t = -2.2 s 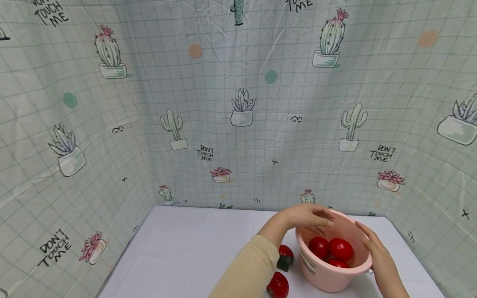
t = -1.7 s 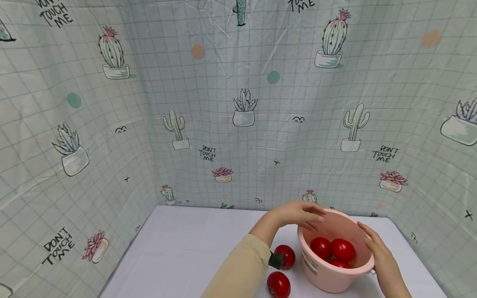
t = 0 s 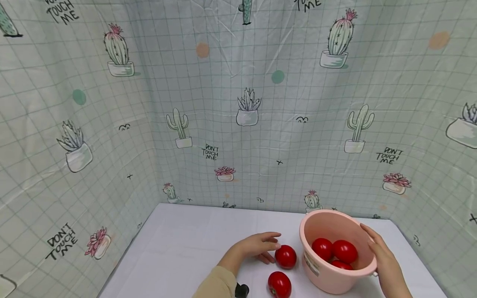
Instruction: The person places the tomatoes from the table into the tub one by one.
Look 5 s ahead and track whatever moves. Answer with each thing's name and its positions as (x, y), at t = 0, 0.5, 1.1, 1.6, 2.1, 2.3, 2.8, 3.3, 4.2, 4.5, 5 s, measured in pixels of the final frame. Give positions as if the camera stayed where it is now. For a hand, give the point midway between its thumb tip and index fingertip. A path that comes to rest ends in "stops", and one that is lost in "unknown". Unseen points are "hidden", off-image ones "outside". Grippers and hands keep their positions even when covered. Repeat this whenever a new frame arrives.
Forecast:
red tomato: (285, 257) (286, 257) (286, 256) (286, 256) (284, 256) (282, 254) (281, 240) (281, 228) (293, 207) (300, 205) (312, 209)
left hand: (282, 239) (285, 244) (286, 249) (286, 250) (285, 249) (283, 247) (281, 234) (280, 222) (293, 200) (298, 199) (311, 204)

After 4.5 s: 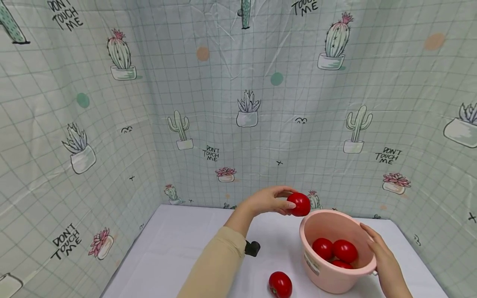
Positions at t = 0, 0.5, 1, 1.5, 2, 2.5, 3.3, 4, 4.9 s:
red tomato: (299, 204) (311, 208) (330, 218) (345, 231) (344, 252) stops
left hand: (298, 199) (310, 203) (328, 212) (342, 224) (343, 227) (334, 223) (277, 245) (278, 263) (282, 272)

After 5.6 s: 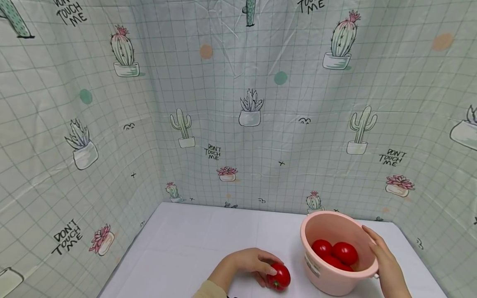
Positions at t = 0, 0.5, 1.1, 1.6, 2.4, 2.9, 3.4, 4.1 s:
red tomato: (279, 276) (279, 256) (284, 233) (296, 224) (321, 227) (335, 235) (350, 258) (350, 258)
left hand: (280, 266) (281, 247) (286, 226) (297, 216) (321, 220) (334, 227) (339, 231) (322, 222)

